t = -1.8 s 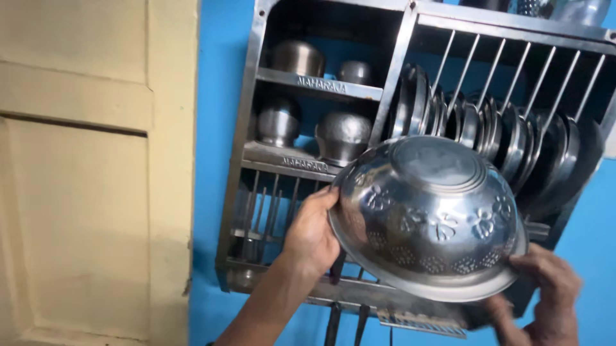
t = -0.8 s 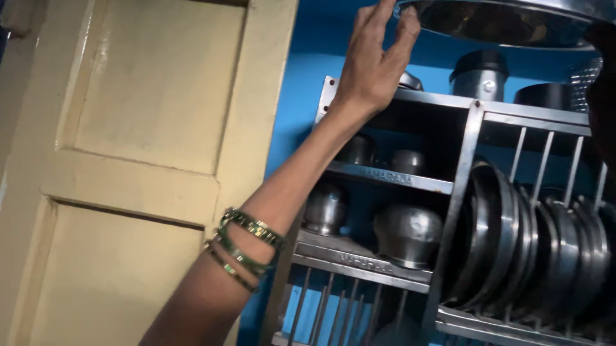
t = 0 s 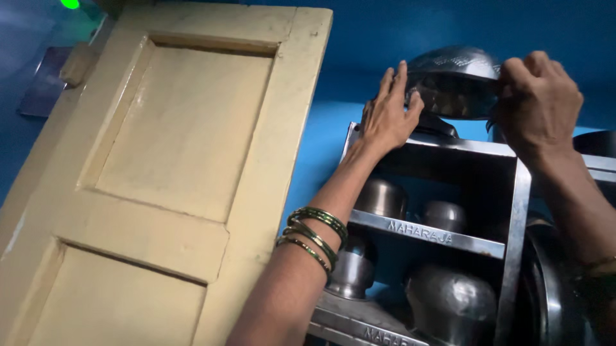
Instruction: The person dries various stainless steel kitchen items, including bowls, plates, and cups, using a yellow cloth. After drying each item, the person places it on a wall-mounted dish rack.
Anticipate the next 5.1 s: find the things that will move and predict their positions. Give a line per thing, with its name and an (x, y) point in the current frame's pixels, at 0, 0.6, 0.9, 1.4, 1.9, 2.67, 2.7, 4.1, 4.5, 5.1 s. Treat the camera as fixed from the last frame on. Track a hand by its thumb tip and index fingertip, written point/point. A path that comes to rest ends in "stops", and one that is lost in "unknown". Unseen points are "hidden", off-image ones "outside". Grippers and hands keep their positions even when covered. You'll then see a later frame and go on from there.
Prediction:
embossed steel colander: (456, 83) (452, 107) (445, 113) (435, 116) (432, 124) (432, 124) (432, 124) hidden hidden hidden
left hand: (420, 95)/(401, 59) (418, 121)/(405, 90) (411, 129)/(408, 100) (412, 141)/(414, 112) (411, 152)/(415, 116) (554, 309)/(555, 239) (567, 340)/(567, 262) unknown
right hand: (507, 74)/(517, 92) (486, 106)/(492, 110) (478, 134)/(475, 119) (462, 133)/(466, 125) (471, 155)/(476, 130) (581, 301)/(578, 258) (593, 325)/(592, 279) unknown

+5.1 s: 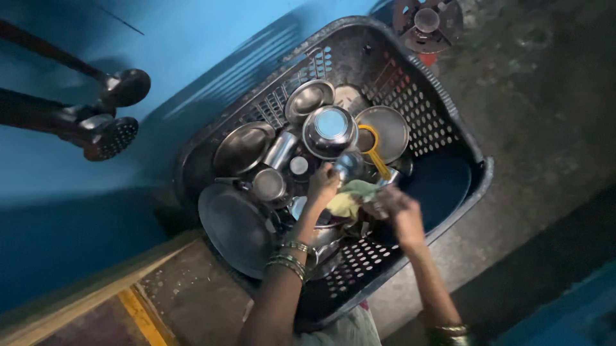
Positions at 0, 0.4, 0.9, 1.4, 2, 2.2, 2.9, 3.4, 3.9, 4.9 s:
fluted shallow steel bowl: (348, 169) (335, 167) (290, 207) (203, 274) (228, 196) (239, 260) (277, 189) (255, 192) (242, 193) (234, 183)
yellow and brown cloth: (358, 198) (391, 212) (259, 185) (245, 315) outside (285, 331) outside (264, 282) (251, 273) (211, 321)
left hand: (339, 173)/(335, 171) (323, 163)/(325, 164) (263, 163)/(280, 186) (123, 251)/(189, 252) (161, 203)/(217, 210) (165, 240)/(209, 259) (230, 200)/(232, 171) (198, 189)/(225, 173) (166, 201)/(197, 174) (150, 176)/(175, 142)
right hand: (387, 197)/(381, 192) (425, 175)/(415, 179) (270, 198)/(278, 146) (185, 161)/(224, 168) (112, 287)/(129, 210) (270, 124)/(289, 102) (284, 316)/(313, 298) (211, 242)/(209, 193) (239, 269)/(201, 264) (238, 291)/(214, 265)

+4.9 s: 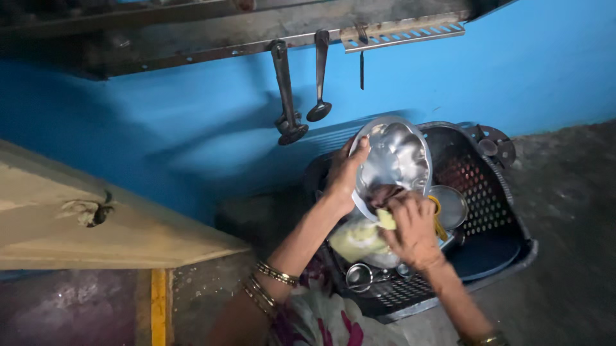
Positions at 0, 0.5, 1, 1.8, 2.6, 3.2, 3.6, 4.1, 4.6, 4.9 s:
fluted shallow steel bowl: (392, 168) (384, 171) (391, 169) (392, 164) (397, 173) (391, 173) (397, 183) (400, 208) (406, 186) (407, 179)
yellow and brown cloth: (371, 226) (375, 234) (385, 226) (371, 229) (422, 203) (382, 226) (421, 234) (426, 203) (404, 266) (411, 227)
left hand: (364, 140)/(369, 134) (366, 149)/(356, 139) (362, 149)/(361, 150) (360, 156)/(350, 158) (369, 161)/(376, 167) (364, 152)/(360, 149) (372, 148)/(378, 145) (401, 161)/(408, 190) (379, 146)/(384, 165) (366, 146)/(388, 156)
right hand: (380, 224)/(387, 195) (393, 229)/(396, 198) (408, 227)/(405, 196) (389, 242)/(386, 201) (374, 201)/(373, 186) (375, 213)/(383, 201) (427, 220)/(433, 216) (432, 179)/(433, 171) (462, 157)/(447, 148) (440, 201)/(439, 186)

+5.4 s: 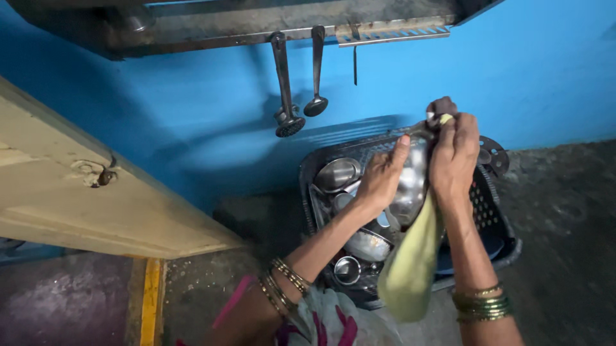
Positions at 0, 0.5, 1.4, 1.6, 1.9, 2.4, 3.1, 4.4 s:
fluted shallow steel bowl: (412, 180) (422, 168) (376, 169) (340, 145) (314, 108) (276, 29) outside outside
yellow and brown cloth: (416, 245) (415, 218) (377, 213) (352, 211) (328, 222) (316, 111) (244, 49) (260, 49)
left hand: (404, 140)/(390, 179) (359, 135)/(378, 147) (377, 150)/(381, 122) (335, 137)/(341, 100) (295, 98)/(304, 79) (265, 46)/(260, 27) outside outside
right hand: (452, 125)/(447, 125) (521, 170)/(490, 162) (394, 147)/(410, 132) (362, 172)/(375, 156) (348, 147)/(382, 140) (320, 75)/(344, 53) outside outside

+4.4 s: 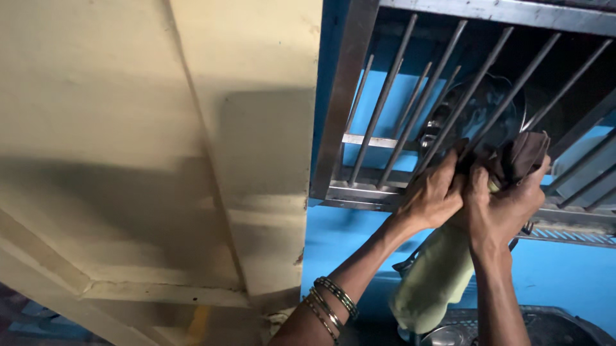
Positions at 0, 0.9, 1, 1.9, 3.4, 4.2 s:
fluted shallow steel bowl: (474, 123) (460, 132) (460, 132) hidden hidden hidden
yellow and brown cloth: (452, 248) (451, 263) (459, 259) outside outside outside
left hand: (463, 174)/(461, 144) (460, 186)/(448, 138) (460, 194)/(443, 147) outside outside (483, 342)/outside
right hand: (481, 165)/(517, 154) (488, 175)/(539, 168) (507, 184)/(555, 176) outside outside outside

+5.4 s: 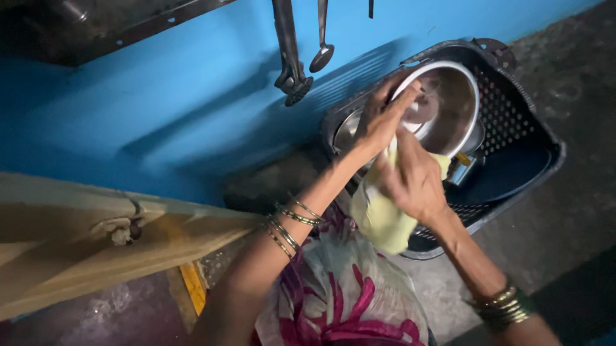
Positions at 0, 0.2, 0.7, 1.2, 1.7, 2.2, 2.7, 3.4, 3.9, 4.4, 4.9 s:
yellow and brown cloth: (390, 202) (397, 180) (399, 169) (396, 176) (406, 177) (403, 175) (402, 177) (404, 200) (410, 183) (474, 178) (437, 144)
deep round steel bowl: (435, 109) (428, 111) (427, 122) (427, 135) (439, 131) (428, 134) (422, 132) (412, 144) (414, 139) (433, 158) (406, 160)
left hand: (412, 89)/(410, 76) (408, 101)/(405, 79) (400, 122)/(405, 99) (408, 125)/(423, 99) (424, 127)/(433, 95) (412, 130)/(417, 101) (395, 128)/(394, 103) (392, 130)/(387, 118) (397, 124)/(387, 95) (419, 128)/(414, 155) (408, 115)/(391, 155)
right hand: (388, 160)/(396, 127) (404, 174)/(401, 146) (398, 181)/(400, 143) (407, 196)/(398, 162) (416, 192)/(410, 157) (409, 195)/(406, 163) (414, 199)/(397, 161) (396, 168)/(396, 145) (400, 196)/(401, 166) (477, 123)/(488, 110) (443, 118)/(444, 99)

